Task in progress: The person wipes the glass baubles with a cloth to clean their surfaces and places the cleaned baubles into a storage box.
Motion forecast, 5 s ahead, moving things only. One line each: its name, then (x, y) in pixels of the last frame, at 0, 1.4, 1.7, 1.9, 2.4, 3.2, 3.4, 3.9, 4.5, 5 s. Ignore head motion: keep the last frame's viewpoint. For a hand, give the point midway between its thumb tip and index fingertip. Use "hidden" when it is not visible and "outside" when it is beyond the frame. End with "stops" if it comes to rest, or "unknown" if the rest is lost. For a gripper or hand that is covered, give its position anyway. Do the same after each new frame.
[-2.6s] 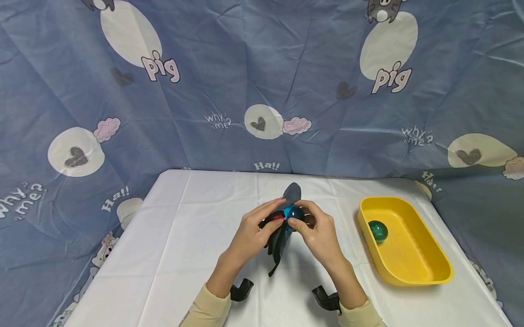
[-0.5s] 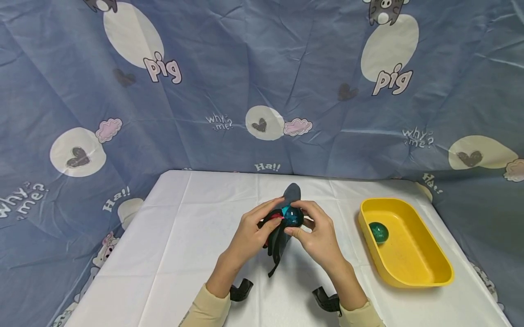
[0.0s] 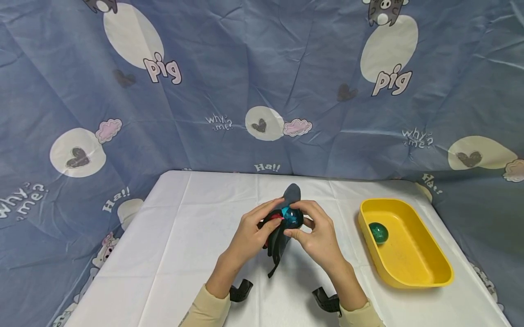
right hand: (280, 219) (283, 215) (284, 214) (285, 213) (286, 212) (287, 211) (286, 212) (285, 213) (283, 216) (282, 217)

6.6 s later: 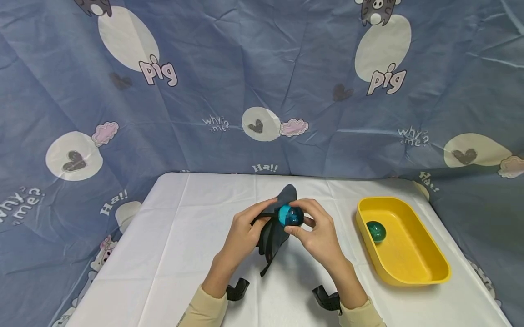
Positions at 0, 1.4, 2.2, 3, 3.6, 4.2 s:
dark grey cloth: (274, 229) (269, 221) (279, 228) (285, 233) (290, 239) (295, 240)
blue glass bauble: (291, 216) (325, 201) (344, 197) (360, 197) (377, 201) (384, 208)
left hand: (267, 207) (263, 204) (276, 213) (285, 219) (292, 225) (299, 233)
right hand: (281, 216) (316, 199) (335, 194) (352, 193) (368, 194) (375, 201)

